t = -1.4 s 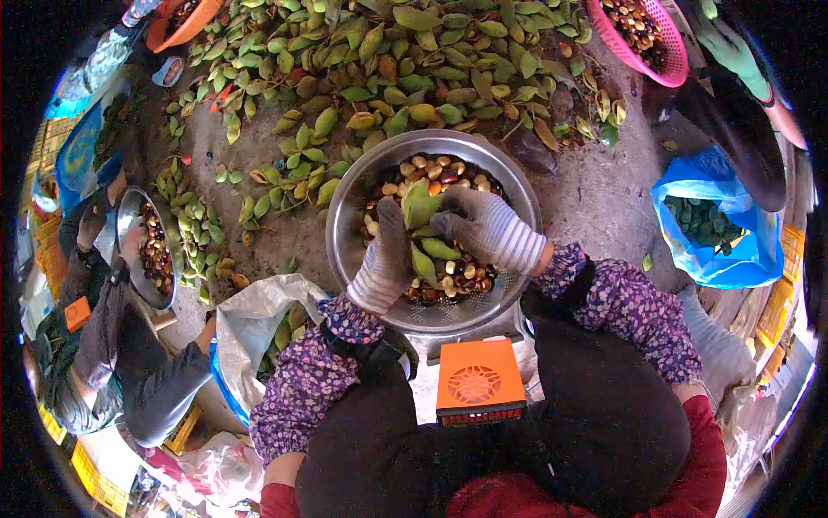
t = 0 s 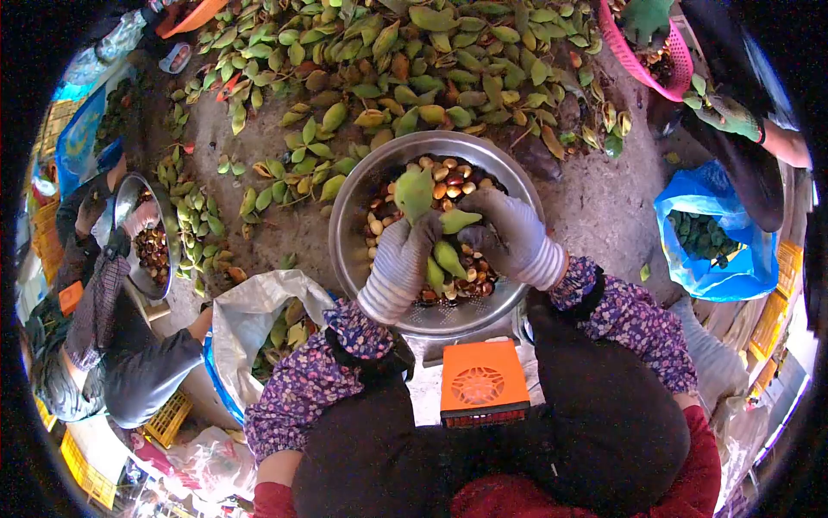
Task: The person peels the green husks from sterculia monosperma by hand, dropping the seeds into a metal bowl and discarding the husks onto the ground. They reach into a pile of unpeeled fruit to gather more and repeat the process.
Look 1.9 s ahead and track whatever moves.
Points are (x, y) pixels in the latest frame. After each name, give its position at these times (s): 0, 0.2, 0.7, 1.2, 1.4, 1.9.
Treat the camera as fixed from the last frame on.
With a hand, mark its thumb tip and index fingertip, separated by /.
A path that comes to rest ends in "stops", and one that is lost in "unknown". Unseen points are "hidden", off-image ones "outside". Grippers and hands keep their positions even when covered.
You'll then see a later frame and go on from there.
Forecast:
cluster of green sterculia pods: (430, 225) (432, 220) (438, 247) (438, 226) (433, 223) (434, 215)
left hand: (428, 217)/(445, 219) (437, 221)/(443, 212) (439, 243)/(458, 242) (450, 240)/(456, 230) (448, 244)/(446, 226) (454, 231)/(455, 227)
right hand: (464, 240)/(461, 212) (461, 227)/(454, 218) (453, 252)/(458, 239) (451, 234)/(452, 231) (460, 213)/(447, 235) (463, 211)/(450, 228)

